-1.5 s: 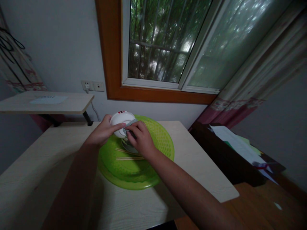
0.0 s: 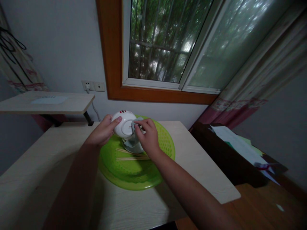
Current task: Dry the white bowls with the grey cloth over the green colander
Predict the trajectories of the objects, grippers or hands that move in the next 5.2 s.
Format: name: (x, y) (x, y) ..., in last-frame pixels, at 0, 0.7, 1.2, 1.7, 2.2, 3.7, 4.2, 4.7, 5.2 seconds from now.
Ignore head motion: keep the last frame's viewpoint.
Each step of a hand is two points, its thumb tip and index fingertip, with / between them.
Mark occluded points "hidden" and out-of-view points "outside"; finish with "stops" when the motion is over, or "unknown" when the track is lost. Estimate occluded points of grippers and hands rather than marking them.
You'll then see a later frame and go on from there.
white bowl with red and black pattern: (124, 124) (128, 123) (132, 132) (131, 131) (125, 124) (127, 127) (126, 128) (123, 124) (122, 124)
grey cloth: (137, 125) (140, 133) (144, 126) (141, 124) (134, 128) (139, 125) (135, 126) (134, 122) (133, 121)
left hand: (123, 118)/(120, 119) (121, 116)/(123, 116) (132, 131)/(132, 120) (133, 137)/(128, 122) (130, 129)/(122, 119) (132, 135)/(124, 121) (132, 135)/(125, 122) (127, 130)/(119, 118) (128, 130)/(121, 119)
right hand: (137, 126)/(134, 123) (143, 121)/(143, 119) (145, 120)/(143, 119) (144, 121)/(142, 119) (136, 125)/(136, 123) (142, 123)/(140, 121) (139, 124)/(136, 120) (137, 125)/(133, 121) (135, 127)/(131, 121)

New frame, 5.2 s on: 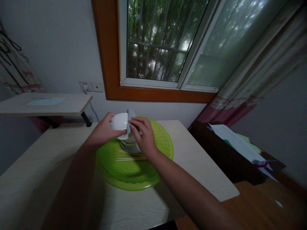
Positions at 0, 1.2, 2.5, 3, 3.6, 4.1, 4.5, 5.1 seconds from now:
white bowl with red and black pattern: (120, 125) (120, 123) (119, 120) (120, 126) (117, 117) (122, 121) (126, 130) (127, 133)
grey cloth: (130, 121) (132, 122) (133, 126) (130, 121) (131, 130) (135, 130) (138, 129) (139, 125)
left hand: (126, 130)/(119, 119) (123, 128)/(115, 117) (119, 124)/(111, 114) (127, 133)/(120, 121) (115, 120)/(108, 113) (118, 121)/(118, 116) (125, 133)/(124, 118) (129, 140)/(127, 124)
right hand: (132, 127)/(128, 121) (134, 126)/(131, 121) (135, 126)/(134, 121) (133, 127)/(130, 122) (133, 126)/(136, 120) (138, 121)/(133, 123) (140, 119)/(134, 122) (140, 120)/(138, 124)

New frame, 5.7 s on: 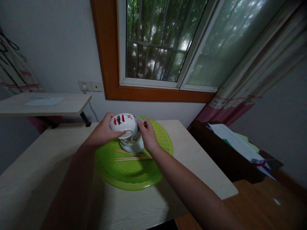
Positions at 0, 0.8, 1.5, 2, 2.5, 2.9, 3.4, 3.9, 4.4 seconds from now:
grey cloth: (139, 123) (127, 126) (126, 124) (130, 125) (129, 121) (133, 126) (133, 125) (136, 128) (138, 130)
left hand: (126, 132)/(118, 119) (125, 133)/(118, 121) (127, 134)/(121, 123) (120, 122)/(113, 116) (125, 128)/(119, 119) (119, 119)/(116, 116) (122, 121)/(116, 120) (123, 120)/(116, 118) (129, 129)/(123, 123)
right hand: (139, 120)/(138, 122) (131, 127)/(126, 120) (130, 128)/(125, 119) (132, 123)/(131, 115) (130, 124)/(126, 112) (139, 134)/(132, 122) (139, 134)/(133, 120) (144, 135)/(137, 122) (144, 137)/(137, 122)

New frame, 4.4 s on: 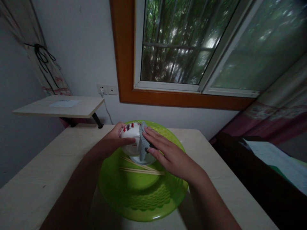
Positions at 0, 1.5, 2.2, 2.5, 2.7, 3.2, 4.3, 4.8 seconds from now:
white bowl with red and black pattern: (131, 139) (130, 136) (132, 135) (134, 135) (130, 136) (135, 140) (134, 136) (137, 141)
grey cloth: (143, 143) (143, 144) (144, 139) (145, 138) (139, 137) hidden (150, 143) (153, 140)
left hand: (135, 139)/(129, 130) (132, 138)/(125, 128) (135, 138)/(126, 127) (137, 139)/(128, 128) (138, 144)/(130, 131) (139, 147)/(131, 132) (132, 138)/(126, 127) (137, 150)/(135, 129)
right hand: (150, 153)/(143, 133) (149, 155)/(143, 133) (146, 150)/(146, 127) (147, 146)/(147, 127) (138, 152)/(136, 128) unknown

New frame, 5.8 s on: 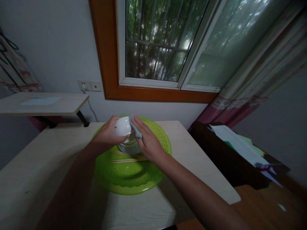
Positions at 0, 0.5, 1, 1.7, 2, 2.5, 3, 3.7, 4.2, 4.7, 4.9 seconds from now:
white bowl with red and black pattern: (124, 129) (123, 127) (124, 127) (122, 123) (122, 125) (121, 124) (120, 123) (122, 125) (122, 123) (123, 129) (124, 126)
grey cloth: (135, 128) (138, 125) (136, 129) (131, 131) (130, 129) (132, 127) (128, 128) (128, 131) (130, 134) (131, 131) (132, 131)
left hand: (129, 135)/(123, 123) (128, 133)/(120, 121) (126, 131)/(119, 121) (122, 123)/(118, 119) (123, 125)/(118, 121) (121, 123)/(116, 119) (119, 122)/(114, 118) (121, 123)/(115, 119) (117, 121)/(120, 116) (121, 128)/(121, 123) (119, 124)/(122, 119)
right hand: (135, 135)/(130, 119) (133, 132)/(133, 116) (140, 132)/(138, 118) (137, 143)/(132, 126) (132, 144)/(126, 128) (130, 145)/(125, 129) (128, 147)/(123, 130) (129, 147)/(123, 131) (132, 150)/(132, 129) (134, 137)/(132, 115) (134, 139)/(135, 117)

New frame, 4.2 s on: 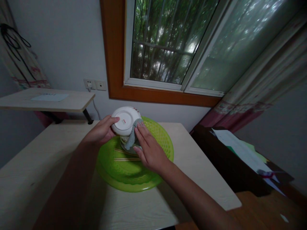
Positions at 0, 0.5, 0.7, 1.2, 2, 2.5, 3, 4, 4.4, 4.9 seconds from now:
white bowl with red and black pattern: (126, 121) (127, 128) (128, 125) (124, 119) (135, 135) (133, 152) (132, 164) stops
grey cloth: (134, 133) (135, 130) (137, 130) (131, 135) (149, 139) (147, 157) (142, 159) (159, 139) (147, 140) (146, 141)
left hand: (122, 119)/(124, 115) (125, 127)/(125, 121) (124, 123)/(126, 118) (120, 116)/(129, 111) (131, 139)/(131, 126) (121, 148)/(128, 132) (124, 131)/(125, 129) (124, 131)/(124, 130) (124, 133)/(124, 127) unknown
right hand: (135, 149)/(136, 128) (138, 136)/(138, 115) (138, 138)/(140, 116) (133, 151)/(134, 128) (151, 130)/(145, 127) (145, 156)/(143, 149) (142, 174)/(137, 171) (156, 129)/(154, 127) (144, 129)/(146, 129) unknown

